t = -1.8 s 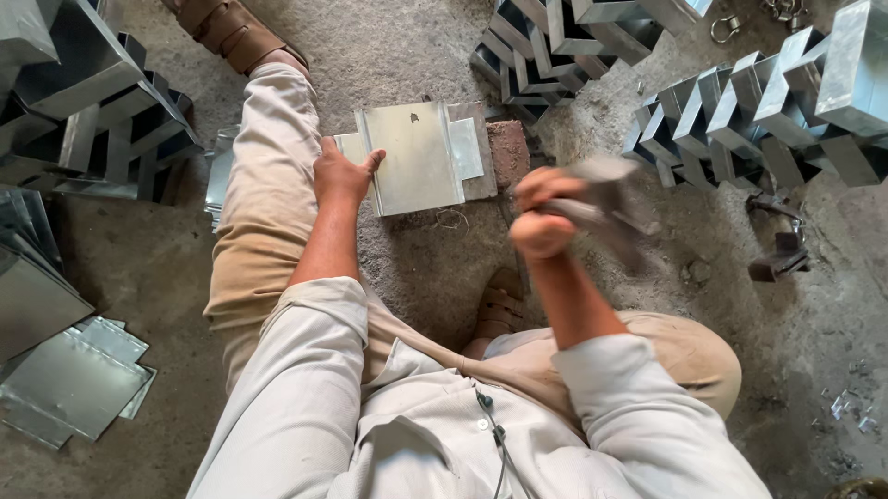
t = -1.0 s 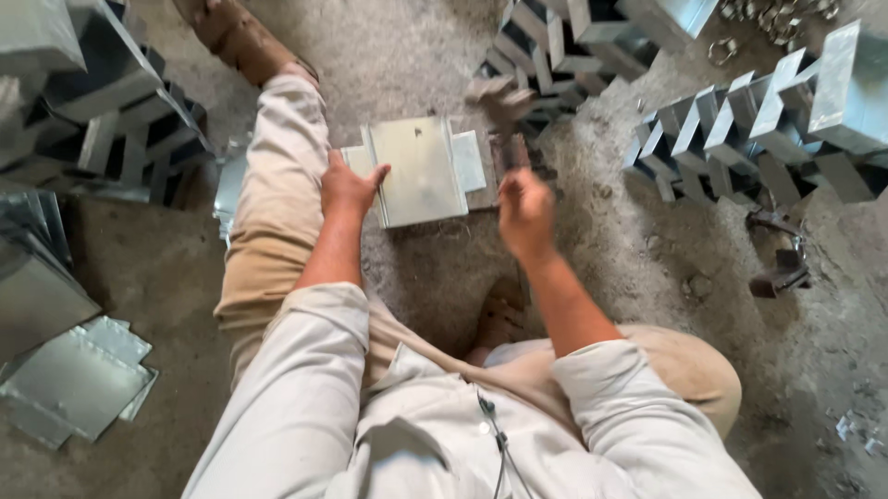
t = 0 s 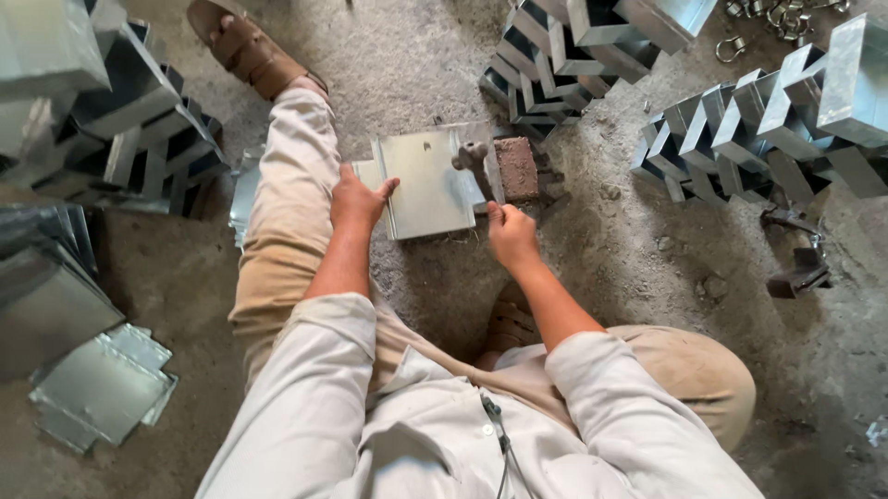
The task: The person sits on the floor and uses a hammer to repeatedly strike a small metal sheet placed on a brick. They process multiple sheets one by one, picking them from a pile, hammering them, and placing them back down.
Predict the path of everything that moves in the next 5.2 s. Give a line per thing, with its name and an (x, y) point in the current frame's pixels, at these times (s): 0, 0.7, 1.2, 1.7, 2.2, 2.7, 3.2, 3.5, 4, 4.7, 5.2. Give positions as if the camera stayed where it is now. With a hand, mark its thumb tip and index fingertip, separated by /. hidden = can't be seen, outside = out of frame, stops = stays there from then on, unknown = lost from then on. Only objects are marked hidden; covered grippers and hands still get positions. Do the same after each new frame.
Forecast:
flat notched metal sheet: (423, 183) (423, 179) (422, 187) (422, 191) (424, 187) (423, 189) (417, 191) (422, 198) stops
hammer: (481, 179) (507, 132) (507, 144) (480, 173) (479, 177) (500, 166) (547, 182) (517, 124) (494, 126) (553, 95) (510, 105)
left hand: (397, 179)/(347, 169) (395, 178)/(350, 166) (394, 183)/(344, 172) (393, 183)/(346, 170) (395, 187)/(348, 176) (394, 188)/(345, 176) (390, 189)/(342, 178) (393, 191)/(347, 182) (387, 200)/(337, 185) stops
right hand: (487, 196)/(499, 211) (515, 178)/(519, 188) (506, 176)/(512, 191) (487, 191)/(498, 201) (491, 195)/(499, 203) (493, 197)/(500, 195) (510, 197)/(515, 193) (511, 171)/(517, 181) (492, 179)/(498, 184) (524, 160)/(524, 166) (504, 163)/(511, 166)

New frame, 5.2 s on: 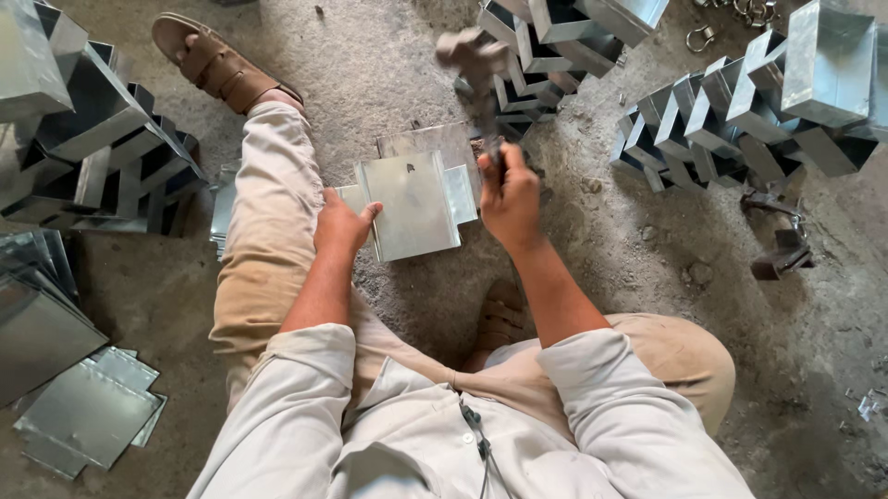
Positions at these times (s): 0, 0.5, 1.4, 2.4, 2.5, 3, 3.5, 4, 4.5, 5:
flat notched metal sheet: (408, 205) (407, 209) (411, 148) (385, 175) (385, 173) (413, 202) (433, 219) (411, 173) (395, 171) (391, 164)
hammer: (486, 104) (480, 161) (530, 157) (494, 161) (493, 165) (523, 169) (522, 178) (474, 181) (494, 142) (487, 184)
left hand: (379, 204)/(328, 195) (377, 207)/(332, 199) (488, 124)/(437, 92) (356, 190)/(340, 190) (357, 189)/(342, 186) (383, 162)/(388, 121) (446, 144)/(422, 108) (406, 113)/(382, 82) (363, 170)/(346, 176) (364, 156)/(327, 174)
right hand: (484, 161)/(492, 164) (483, 191)/(491, 194) (530, 163)/(521, 177) (484, 174)/(494, 186) (484, 177)/(493, 186) (510, 176)/(514, 192) (505, 183)/(508, 199) (471, 194)/(483, 199) (488, 172)/(499, 182) (479, 206)/(489, 210)

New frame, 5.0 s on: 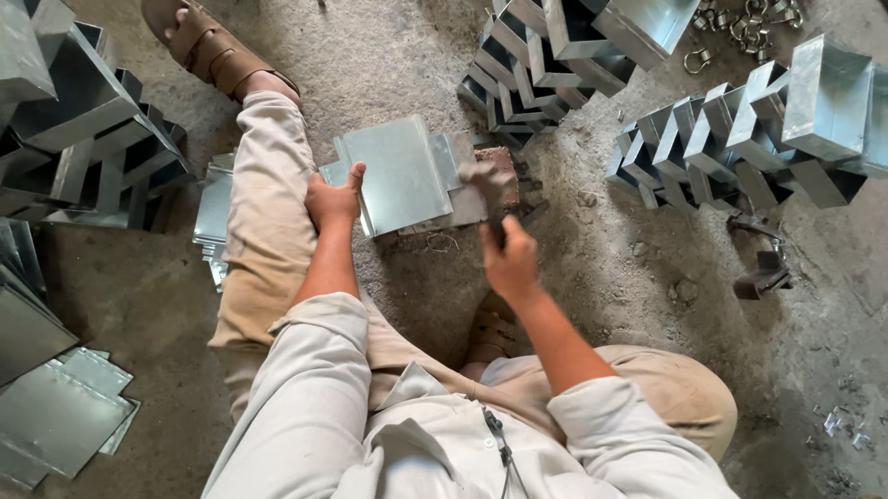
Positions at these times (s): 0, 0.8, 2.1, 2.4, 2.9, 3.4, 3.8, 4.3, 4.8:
flat notched metal sheet: (393, 175) (392, 176) (396, 185) (397, 187) (400, 190) stops
hammer: (494, 205) (586, 237) (474, 201) (587, 241) (571, 202) (544, 180) (499, 172) (466, 192) (462, 193)
left hand: (366, 165)/(326, 180) (366, 169)/(315, 175) (373, 184)/(318, 168) (372, 186)/(320, 170) (378, 189)/(326, 169) (377, 193)/(328, 169) (378, 195)/(324, 166) (375, 193)/(303, 159) (373, 196)/(302, 165)
right hand: (485, 228)/(494, 231) (548, 252)/(532, 236) (481, 215)/(485, 231) (556, 247)/(534, 224) (558, 236)/(536, 215) (548, 222)/(522, 207) (501, 200)/(499, 222) (477, 205)/(478, 219) (478, 210)/(477, 219)

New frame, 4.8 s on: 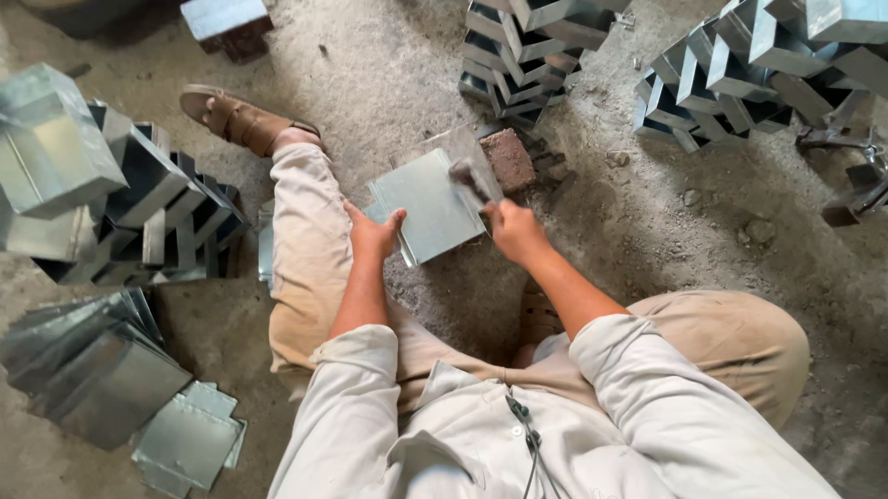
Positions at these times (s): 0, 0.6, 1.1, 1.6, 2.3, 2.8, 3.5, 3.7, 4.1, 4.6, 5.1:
flat notched metal sheet: (427, 207) (429, 213) (430, 211) (431, 212) (427, 217) (424, 213) (403, 196) (390, 180) (403, 179) (416, 184) (411, 177)
hammer: (477, 191) (474, 186) (472, 187) (473, 175) (466, 144) (467, 140) (504, 168) (510, 163) (542, 154) (529, 145) (628, 209)
left hand: (404, 215)/(337, 203) (404, 221)/(336, 208) (406, 219)/(334, 207) (405, 220)/(333, 208) (403, 224)/(331, 213) (400, 220)/(328, 213) (357, 200)/(312, 183) (357, 173)/(324, 122) (478, 193)/(447, 150) (378, 188)/(342, 189) (375, 181)/(361, 197)
right hand: (494, 203)/(500, 211) (482, 198)/(496, 212) (487, 194)/(493, 203) (483, 191)/(489, 197) (475, 175)/(483, 184) (478, 171)/(489, 177) (509, 190)/(516, 198) (512, 185)/(517, 205) (536, 175)/(539, 196) (520, 171)/(526, 168) (543, 208)/(550, 196)

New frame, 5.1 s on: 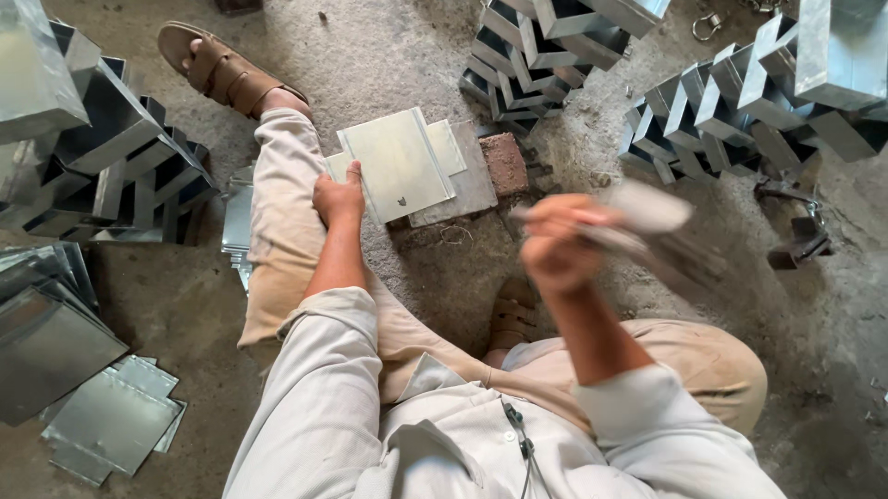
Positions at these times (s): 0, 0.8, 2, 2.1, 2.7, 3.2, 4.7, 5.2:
hammer: (631, 238) (470, 196) (487, 174) (509, 160) (564, 149) (590, 130) (478, 193) (515, 194)
right hand: (546, 224)/(556, 213) (488, 223)/(491, 207) (497, 219)/(500, 203) (509, 205)/(512, 196) (521, 201)/(523, 198) (546, 179)/(550, 177) (481, 202)/(486, 204) (496, 217)/(499, 213)

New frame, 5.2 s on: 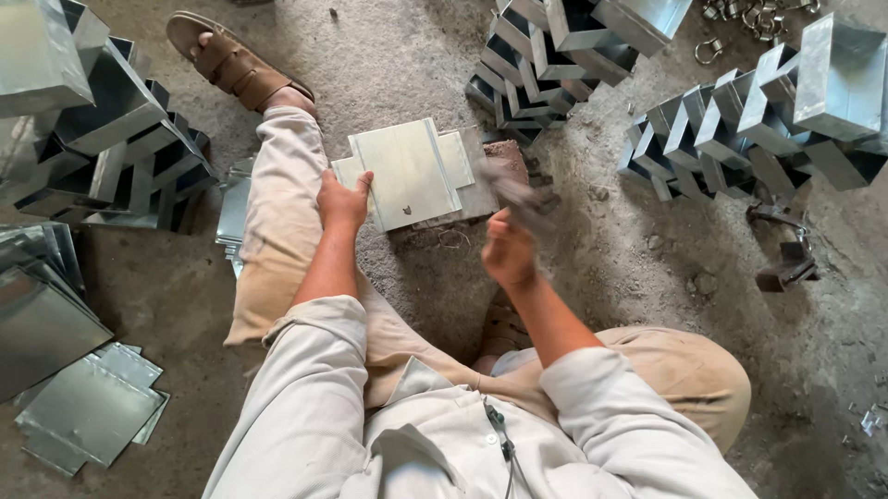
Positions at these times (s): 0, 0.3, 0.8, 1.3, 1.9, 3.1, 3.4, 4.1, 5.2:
hammer: (513, 202) (540, 151) (482, 163) (485, 168) (503, 149) (557, 128) (470, 200) (494, 142) (492, 138)
left hand: (370, 175)/(339, 178) (370, 175)/(339, 176) (371, 177)/(340, 177) (371, 180)/(339, 176) (372, 181)/(341, 181) (376, 185)/(341, 186) (377, 186)/(342, 186) (377, 188)/(342, 186) (383, 192)/(344, 187)
right hand: (493, 224)/(497, 220) (526, 198)/(521, 198) (488, 206)/(490, 206) (486, 202)/(490, 208) (503, 197)/(503, 205) (532, 189)/(521, 193) (471, 211)/(483, 215) (503, 191)/(496, 195) (495, 179)/(499, 189)

